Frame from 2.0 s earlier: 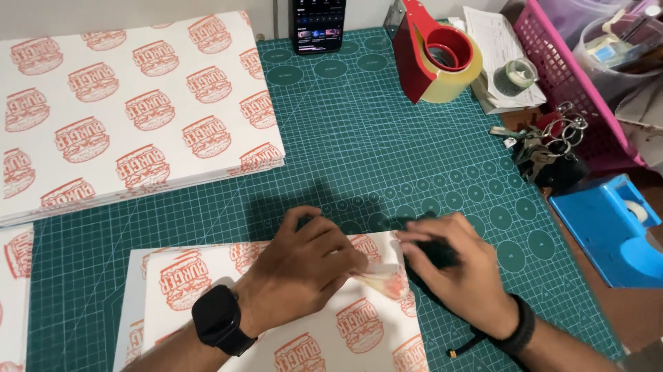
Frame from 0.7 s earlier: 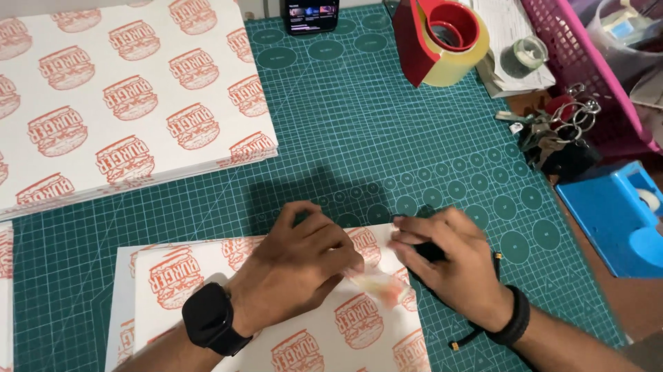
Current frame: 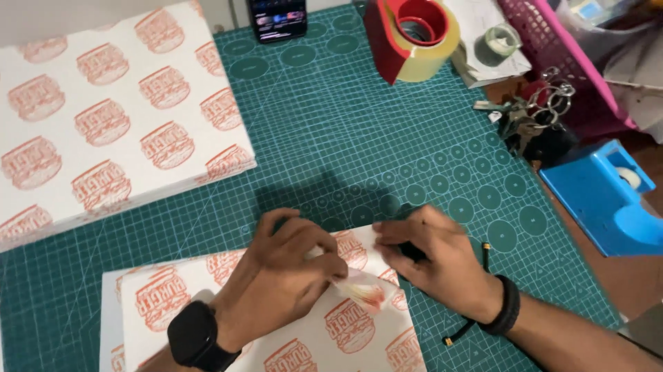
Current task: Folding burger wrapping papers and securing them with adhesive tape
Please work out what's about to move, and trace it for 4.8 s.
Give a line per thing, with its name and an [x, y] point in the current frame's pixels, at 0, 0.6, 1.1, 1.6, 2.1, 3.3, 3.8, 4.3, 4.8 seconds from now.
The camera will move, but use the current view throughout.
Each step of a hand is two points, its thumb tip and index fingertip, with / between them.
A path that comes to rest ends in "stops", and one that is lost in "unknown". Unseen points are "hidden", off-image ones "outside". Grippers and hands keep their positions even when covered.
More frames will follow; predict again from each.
bundle of burger wrapping papers: [275, 333] [298, 323] [282, 324] [273, 330] [273, 329] [270, 334] stops
right hand: [379, 252]/[380, 234] [385, 248]/[382, 235] [385, 244]/[385, 227] [397, 248]/[402, 237] [384, 265]/[391, 249] [381, 259]/[383, 246] [379, 249]/[382, 233] stops

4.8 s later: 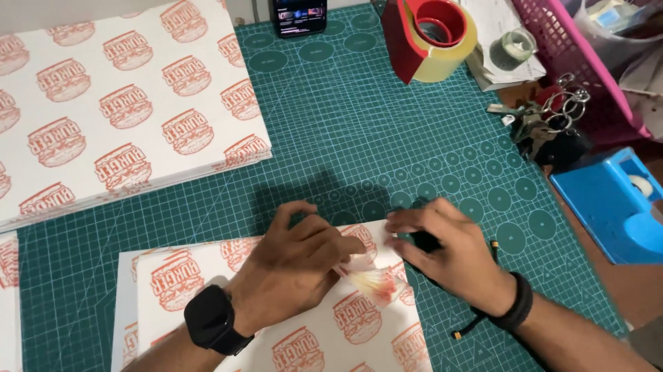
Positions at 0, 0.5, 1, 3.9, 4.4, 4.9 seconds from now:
bundle of burger wrapping papers: [282, 322] [282, 322] [278, 324] hidden [315, 280] [353, 292]
single burger wrapping sheet: [8, 305] [8, 305] [8, 305] outside outside outside
left hand: [340, 254]/[355, 256] [347, 253]/[354, 265] [351, 263]/[364, 246] outside outside outside
right hand: [392, 245]/[394, 225] [410, 290]/[400, 233] [398, 275]/[412, 248] unknown

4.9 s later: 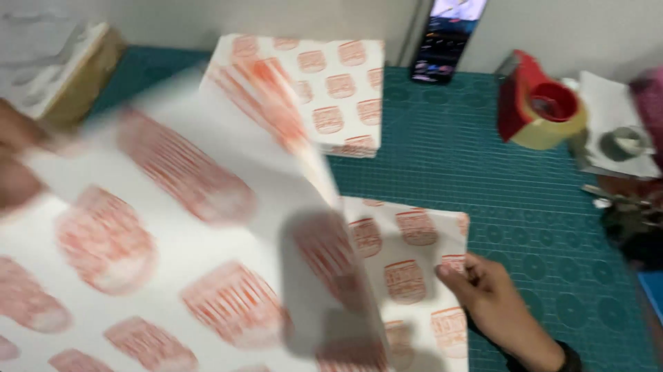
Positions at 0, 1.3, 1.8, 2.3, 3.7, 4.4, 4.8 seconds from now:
bundle of burger wrapping papers: [399, 289] [349, 263] [356, 263] [397, 257] [588, 170] [596, 181] [586, 172]
single burger wrapping sheet: [176, 253] [337, 269] [342, 273] [376, 264] hidden hidden hidden
left hand: [89, 191]/[103, 190] [303, 193]/[309, 176] [240, 221]/[239, 183] [295, 194]/[304, 182] [459, 128]/[456, 114] [464, 125]/[461, 115] [462, 127]/[458, 110]
right hand: [438, 270]/[424, 268] [442, 268]/[423, 250] [470, 259]/[465, 253] [529, 248]/[504, 226] outside outside outside

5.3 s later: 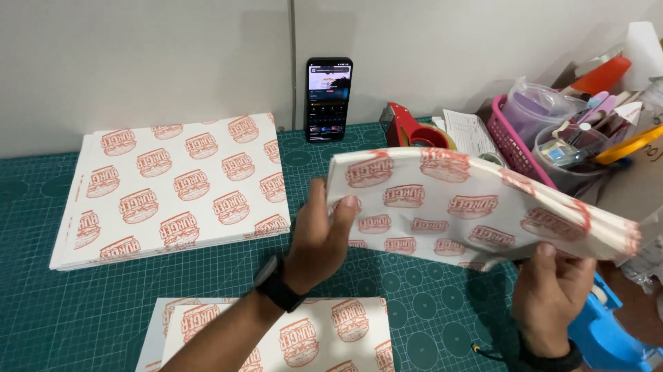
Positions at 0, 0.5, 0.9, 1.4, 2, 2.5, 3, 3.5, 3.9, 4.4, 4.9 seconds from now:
bundle of burger wrapping papers: [466, 210] [469, 217] [470, 214] [465, 220] [463, 220] [472, 224] [363, 194] [190, 165] [197, 173] [186, 178] [181, 176]
left hand: [351, 202]/[347, 195] [355, 213]/[344, 194] [352, 206]/[342, 191] [349, 204]/[351, 181] [354, 208]/[356, 185] [346, 208]/[357, 191] [257, 151]/[250, 131] [51, 156]/[44, 163] [90, 168]/[68, 174] [102, 251]/[31, 191] [106, 259]/[41, 205]
right hand: [549, 248]/[566, 223] [533, 252]/[586, 229] [534, 247]/[568, 226] [547, 245]/[563, 219] [549, 248]/[565, 222] [540, 258]/[555, 238] unknown

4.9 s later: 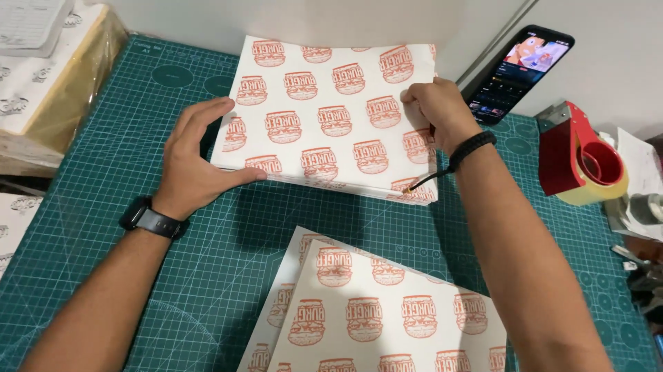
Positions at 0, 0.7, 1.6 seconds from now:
right hand: [407, 96]/[410, 93] [371, 201]/[380, 158] [518, 95]/[566, 63]

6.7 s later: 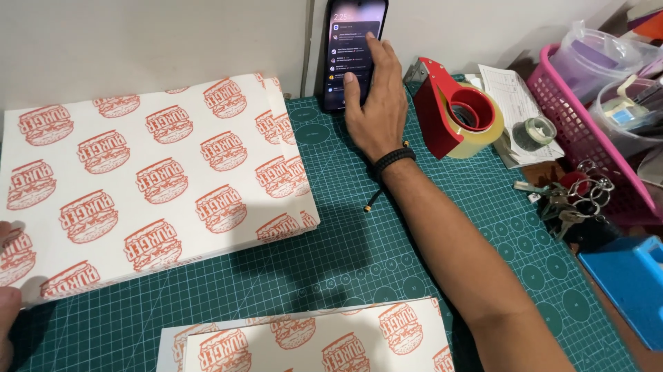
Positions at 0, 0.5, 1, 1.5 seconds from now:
black smartphone: [352, 52] [352, 52] [354, 52] [402, 46]
right hand: [352, 75]/[371, 38] [351, 73]/[367, 38] [312, 88]/[387, 46] [352, 104]/[429, 50]

